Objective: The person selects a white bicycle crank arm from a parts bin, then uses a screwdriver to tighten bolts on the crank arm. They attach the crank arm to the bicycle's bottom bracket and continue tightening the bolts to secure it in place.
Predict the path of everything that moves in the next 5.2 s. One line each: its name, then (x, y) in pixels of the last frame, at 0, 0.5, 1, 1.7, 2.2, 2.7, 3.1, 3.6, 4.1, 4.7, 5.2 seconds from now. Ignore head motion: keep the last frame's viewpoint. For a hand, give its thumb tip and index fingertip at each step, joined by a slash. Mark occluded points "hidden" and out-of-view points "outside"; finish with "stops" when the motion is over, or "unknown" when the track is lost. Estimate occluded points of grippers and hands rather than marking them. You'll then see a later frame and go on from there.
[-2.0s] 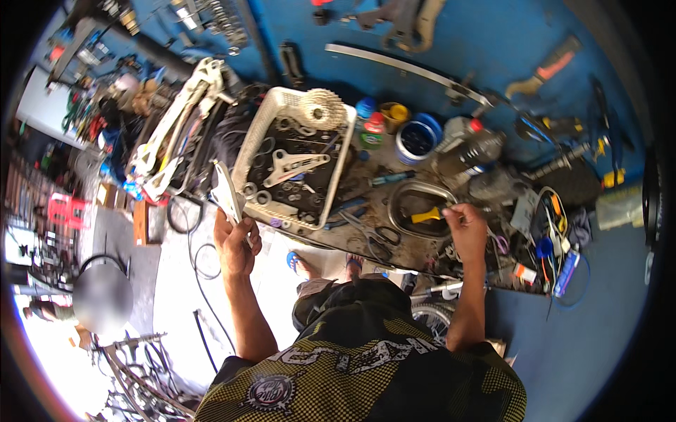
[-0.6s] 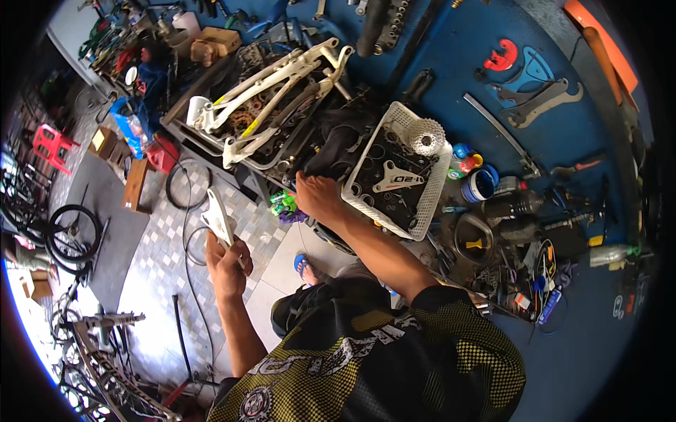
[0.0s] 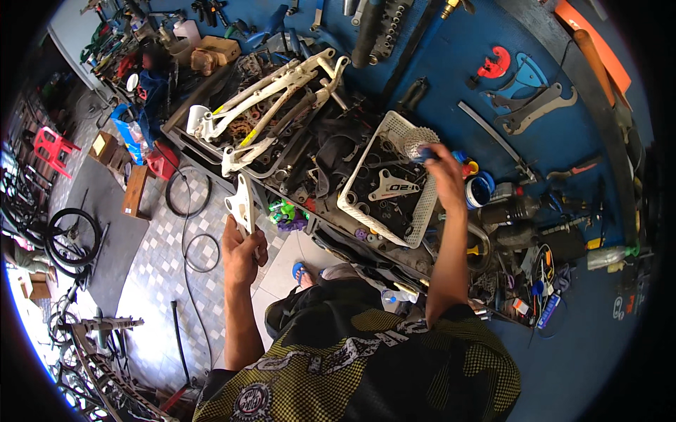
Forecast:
white bicycle linkage arm: (243, 205) (241, 215) (222, 274) (171, 363) outside outside outside outside outside outside outside
white bicycle linkage arm marked 20: (392, 187) (388, 187) (390, 177) (182, 318) (162, 405) outside outside outside stops
blue T-handle hex key: (425, 155) hidden hidden hidden (184, 405) (185, 416) outside outside outside stops
left hand: (260, 234)/(252, 215) (264, 240)/(252, 228) (238, 292)/(233, 268) (192, 369)/(176, 365) outside outside outside outside outside outside outside
right hand: (427, 162)/(422, 153) (395, 203)/(401, 181) (399, 191)/(403, 178) (202, 332)/(189, 315) (163, 410)/(170, 408) outside outside outside outside stops

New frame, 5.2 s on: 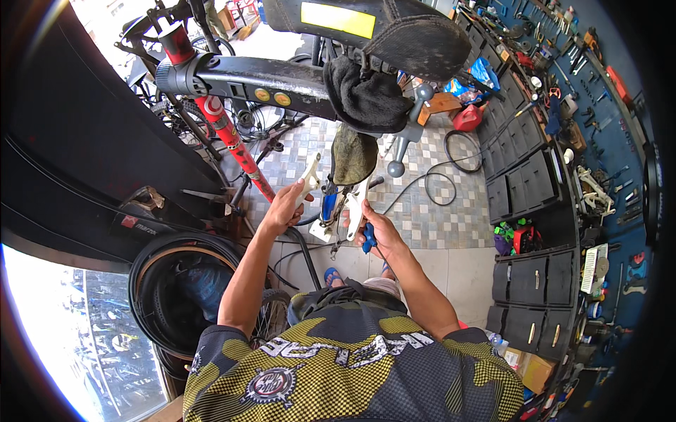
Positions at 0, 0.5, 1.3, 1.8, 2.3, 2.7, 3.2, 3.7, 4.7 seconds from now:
white bicycle linkage arm: (307, 178) (315, 179) (317, 182) (311, 186) hidden hidden hidden (276, 191) (486, 247)
white bicycle linkage arm marked 20: (357, 206) (352, 210) (350, 204) (350, 206) (347, 203) (343, 204) (341, 202) (378, 214) (508, 259)
blue T-handle hex key: (369, 238) (365, 238) (365, 230) (365, 234) (361, 230) (355, 231) (354, 227) (382, 256) (497, 320)
left hand: (300, 178)/(309, 198) (307, 179)/(315, 197) (316, 170)/(322, 183) (313, 176)/(317, 187) (316, 183)/(317, 192) (308, 186)/(312, 189) (304, 185)/(302, 188) (268, 197)/(272, 203) (481, 254)/(481, 257)
right hand: (367, 200)/(345, 212) (362, 201)/(342, 215) (360, 192)/(342, 209) (360, 193)/(342, 216) (353, 189)/(341, 214) (345, 193)/(333, 216) (344, 193)/(333, 215) (376, 221)/(362, 225) (504, 278)/(494, 266)

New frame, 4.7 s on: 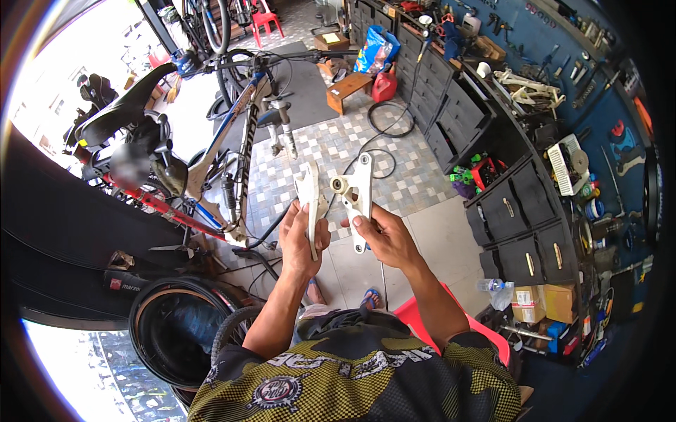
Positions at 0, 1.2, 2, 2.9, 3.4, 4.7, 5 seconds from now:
white bicycle linkage arm: (311, 196) (329, 189) (327, 205) (329, 222) (324, 207) (326, 206) (323, 201)
white bicycle linkage arm marked 20: (358, 198) (363, 188) (354, 206) (348, 208) (343, 196) (364, 220) (369, 224)
blue T-handle hex key: (381, 269) (372, 272) (363, 277) (366, 283) (358, 293) (395, 257) (390, 253)
left hand: (303, 204)/(313, 207) (325, 199)/(333, 189) (328, 209)/(339, 203) (329, 224)/(344, 207) (329, 223)/(343, 205) (325, 252)/(327, 189) (353, 254)/(326, 189)
right hand: (356, 219)/(348, 212) (358, 215)/(366, 191) (346, 227)/(346, 221) (344, 230)/(351, 221) (329, 239)/(346, 216) (380, 213)/(363, 212) (383, 212)/(362, 200)

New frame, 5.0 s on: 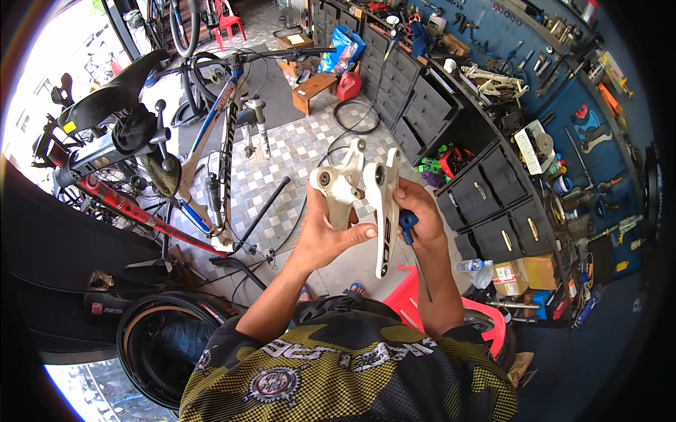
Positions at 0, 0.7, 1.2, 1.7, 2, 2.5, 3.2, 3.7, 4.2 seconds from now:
white bicycle linkage arm: (340, 185) (327, 187) (332, 192) (330, 194) (329, 197) (326, 263) (324, 281) stops
white bicycle linkage arm marked 20: (384, 203) (366, 215) (364, 216) (361, 211) (358, 217) (351, 270) (350, 281) (351, 281) (351, 273)
blue T-handle hex key: (408, 227) (392, 241) (390, 242) (388, 241) (386, 243) (381, 283) (382, 294) (380, 299) (392, 298)
left hand: (377, 230)/(338, 174) (356, 236)/(324, 177) (369, 253)/(327, 181) (367, 234)/(330, 182) (359, 233)/(332, 190) (329, 256)/(330, 246) (337, 272)/(343, 247) (340, 270)/(342, 253) (339, 261)/(341, 246)
right hand: (398, 189)/(374, 182) (369, 212)/(360, 200) (365, 213)/(359, 200) (361, 210)/(354, 197) (357, 215)/(352, 207) (350, 265)/(346, 260) (350, 276)/(346, 275) (352, 272)/(347, 273) (368, 273)/(364, 275)

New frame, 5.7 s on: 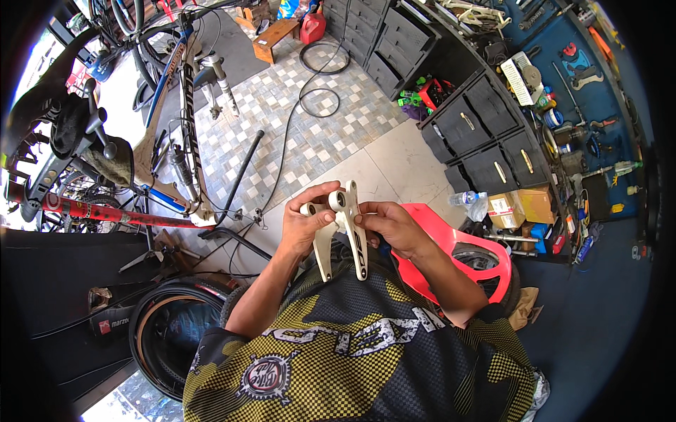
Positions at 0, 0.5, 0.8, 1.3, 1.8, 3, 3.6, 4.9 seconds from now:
blue T-handle hex key: (388, 249) (386, 248) (386, 248) (389, 252) (425, 202) (413, 192) (411, 187) (409, 186)
right hand: (355, 219)/(349, 221) (356, 218)/(348, 218) (356, 218)/(349, 218) (387, 232)/(375, 226) (426, 215)/(421, 189) (423, 201)/(407, 176) (419, 198)/(411, 170) (418, 197)/(408, 171)

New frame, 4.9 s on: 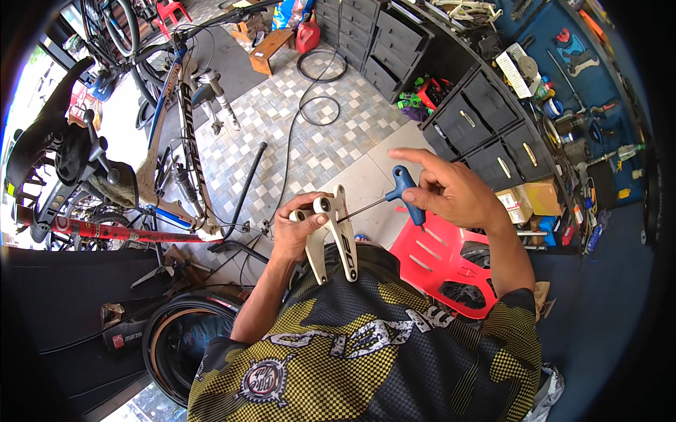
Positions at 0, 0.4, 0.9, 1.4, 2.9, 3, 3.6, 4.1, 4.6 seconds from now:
white bicycle linkage arm: (314, 243) (314, 241) (314, 242) (313, 246) (307, 259) (306, 259) (308, 252) stops
white bicycle linkage arm marked 20: (340, 228) (339, 227) (338, 227) (335, 231) (325, 244) (325, 243) (328, 238) (329, 235) (333, 232)
blue T-handle hex key: (404, 192) (405, 191) (398, 191) (395, 222) (377, 209) (377, 210) (374, 200) (376, 191) (388, 191)
left hand: (328, 219)/(323, 196) (328, 219)/(322, 195) (327, 220)/(320, 196) (320, 222)/(317, 199) (304, 236)/(307, 213) (304, 236)/(306, 214) (306, 231)/(310, 207) (309, 228)/(310, 206) (316, 224)/(311, 203)
right hand: (413, 203)/(402, 177) (410, 196)/(399, 169) (410, 208)/(393, 177) (410, 210)/(387, 177) (395, 228)/(368, 196) (396, 231)/(367, 200) (390, 208)/(366, 172) (392, 200)/(367, 171) (401, 191)/(380, 167)

